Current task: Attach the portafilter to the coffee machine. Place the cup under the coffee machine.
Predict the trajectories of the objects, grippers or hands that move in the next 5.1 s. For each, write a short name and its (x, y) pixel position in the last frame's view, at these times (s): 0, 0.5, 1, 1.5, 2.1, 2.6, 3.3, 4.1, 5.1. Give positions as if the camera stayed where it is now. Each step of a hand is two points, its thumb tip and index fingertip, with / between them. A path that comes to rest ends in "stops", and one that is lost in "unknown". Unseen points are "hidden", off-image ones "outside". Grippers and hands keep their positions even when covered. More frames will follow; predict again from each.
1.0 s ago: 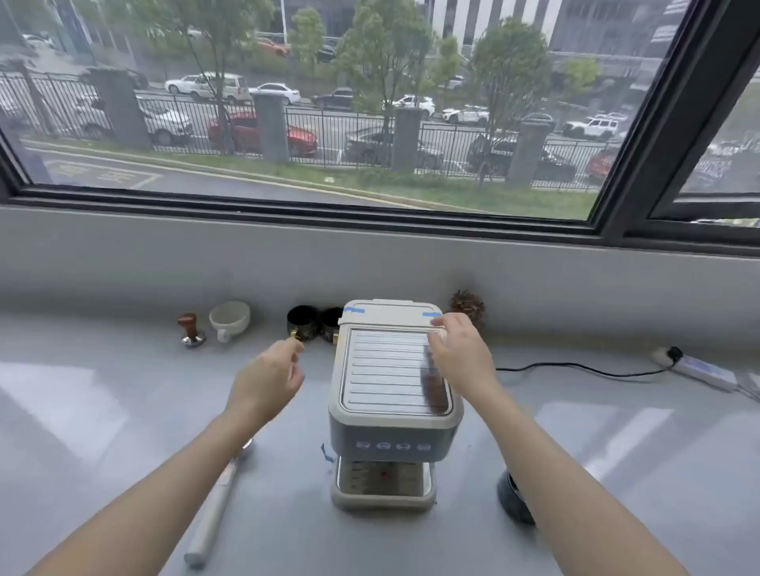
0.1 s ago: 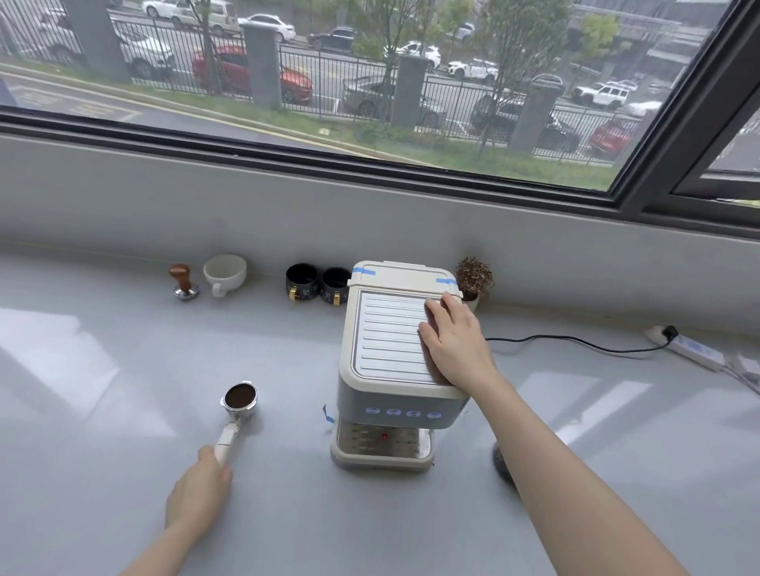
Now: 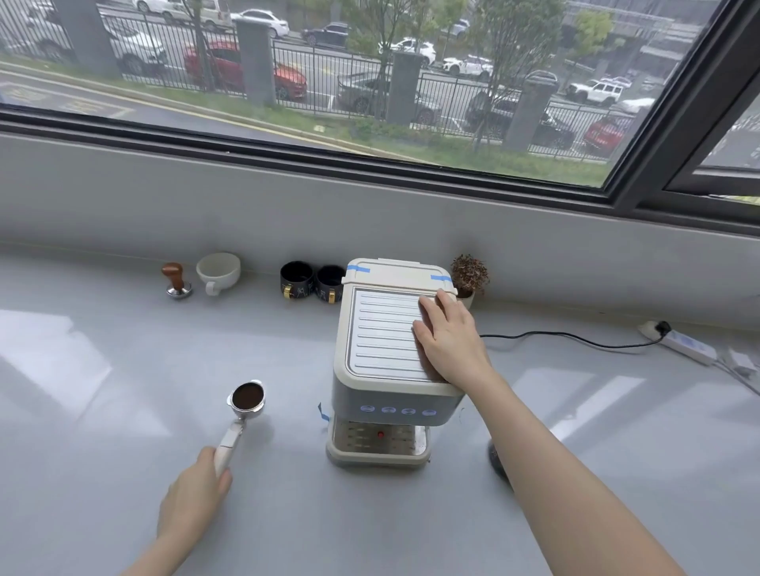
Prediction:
portafilter with cream handle: (230, 437) (327, 456) (342, 433) (327, 420) (372, 440) (380, 440) (385, 443) (387, 449) (386, 451)
black cup with gold handle: (496, 460) (496, 460) (496, 460) (496, 460) (496, 460) (496, 460) (496, 460) (496, 460) (521, 457)
left hand: (219, 472)/(213, 473) (305, 486)/(304, 487) (332, 444)/(328, 453) (323, 429)/(327, 433) (370, 476)/(369, 470) (391, 464)/(383, 479) (398, 464)/(392, 479) (378, 455)/(387, 475) (361, 361)/(344, 333)
right hand: (420, 319)/(422, 297) (419, 319)/(424, 296) (419, 319)/(424, 296) (420, 319)/(423, 297) (421, 316)/(423, 297) (424, 315)/(426, 295) (430, 319)/(428, 298) (443, 332)/(430, 314) (529, 473)/(526, 490)

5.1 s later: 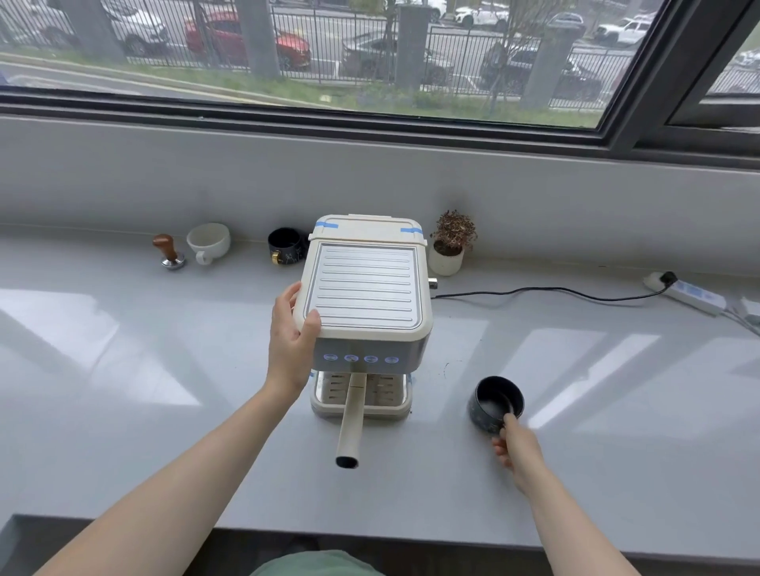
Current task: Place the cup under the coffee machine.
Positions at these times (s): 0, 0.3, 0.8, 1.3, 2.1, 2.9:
black cup with gold handle: (495, 404) (423, 394) (367, 387) (353, 386) stops
right hand: (505, 419)/(500, 435) (440, 406)/(443, 425) (385, 383)/(388, 396) (368, 369)/(376, 398) (369, 348)/(408, 309) (369, 363)/(404, 317)

